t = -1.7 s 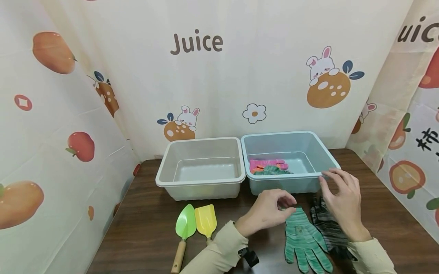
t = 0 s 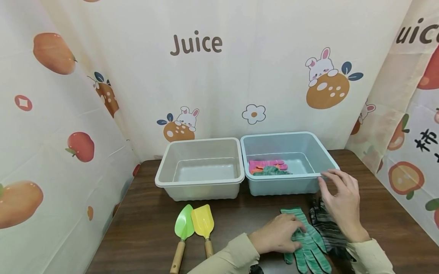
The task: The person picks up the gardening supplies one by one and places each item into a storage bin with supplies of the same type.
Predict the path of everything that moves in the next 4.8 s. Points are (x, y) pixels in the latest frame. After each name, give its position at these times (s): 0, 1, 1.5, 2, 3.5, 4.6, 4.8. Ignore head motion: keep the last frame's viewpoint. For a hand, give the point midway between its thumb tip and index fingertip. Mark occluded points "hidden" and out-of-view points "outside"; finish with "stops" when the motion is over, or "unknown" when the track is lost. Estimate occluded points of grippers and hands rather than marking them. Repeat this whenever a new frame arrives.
green knit glove: (307, 240) (306, 242) (305, 240) (305, 237) (302, 206) (292, 175) (287, 169)
left hand: (308, 242) (303, 240) (302, 236) (301, 228) (296, 197) (284, 167) (279, 161)

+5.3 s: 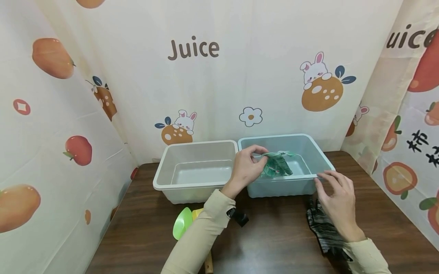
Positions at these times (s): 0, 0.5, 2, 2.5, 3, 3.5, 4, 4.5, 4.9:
green knit glove: (276, 164) (273, 168) (256, 170) stops
left hand: (269, 156) (268, 158) (265, 157) (268, 161) (278, 168) (287, 181) (294, 194) (298, 203) (303, 209)

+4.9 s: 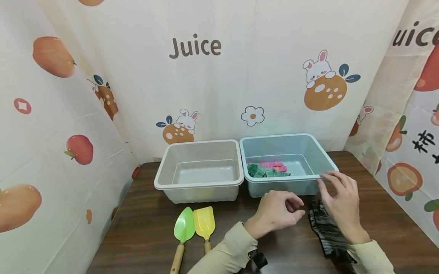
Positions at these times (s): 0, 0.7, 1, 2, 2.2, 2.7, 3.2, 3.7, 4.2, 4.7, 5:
gray and black striped glove: (327, 230) (327, 230) (328, 229) (312, 235) (311, 235) (305, 233) (300, 226) (301, 218) (304, 210) (307, 205) (307, 198)
left hand: (305, 210) (315, 228) (319, 230) (312, 239) (310, 240) (304, 234) (298, 223) (297, 214) (299, 208) (300, 201) (299, 194)

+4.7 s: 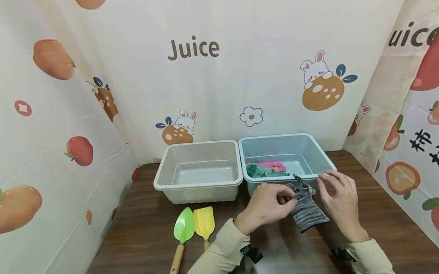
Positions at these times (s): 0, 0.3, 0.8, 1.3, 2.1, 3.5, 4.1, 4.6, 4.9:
gray and black striped glove: (305, 204) (305, 197) (300, 182) (285, 162) (276, 157) (276, 170) stops
left hand: (298, 200) (297, 193) (292, 178) (277, 159) (269, 154) (271, 156) (270, 161) (264, 166) (258, 169)

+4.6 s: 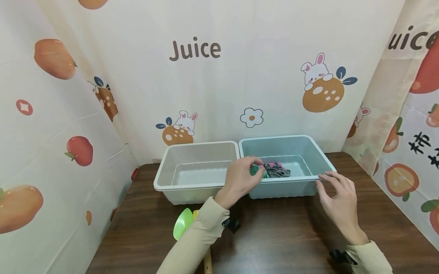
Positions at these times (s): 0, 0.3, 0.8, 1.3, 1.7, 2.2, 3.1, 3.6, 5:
yellow shovel with wooden handle: (196, 215) (196, 215) (196, 215) (196, 215) (196, 215) (196, 215) (196, 215) (203, 229) (213, 226)
left hand: (264, 167) (259, 170) (247, 171) (240, 178) (235, 185) (228, 199) (213, 238) (213, 248) (207, 244)
right hand: (320, 181) (320, 181) (316, 181) (305, 183) (295, 188) (283, 189) (265, 188) (260, 188) (248, 183)

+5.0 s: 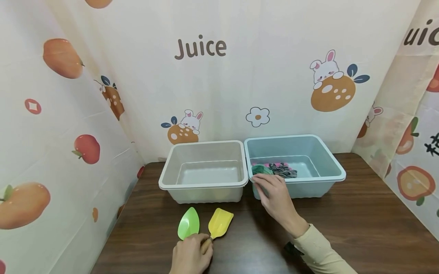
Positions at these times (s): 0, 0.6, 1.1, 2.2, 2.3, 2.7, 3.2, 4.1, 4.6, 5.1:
yellow shovel with wooden handle: (216, 231) (217, 230) (216, 224) (216, 223) (216, 222) (214, 218) (212, 210) (201, 187) (194, 180) (193, 174)
left hand: (211, 245) (209, 240) (208, 237) (206, 235) (205, 234) (202, 230) (198, 222) (185, 196) (180, 187) (180, 178)
right hand: (254, 183) (254, 184) (254, 184) (254, 184) (254, 184) (254, 184) (254, 184) (254, 184) (249, 185) (242, 186)

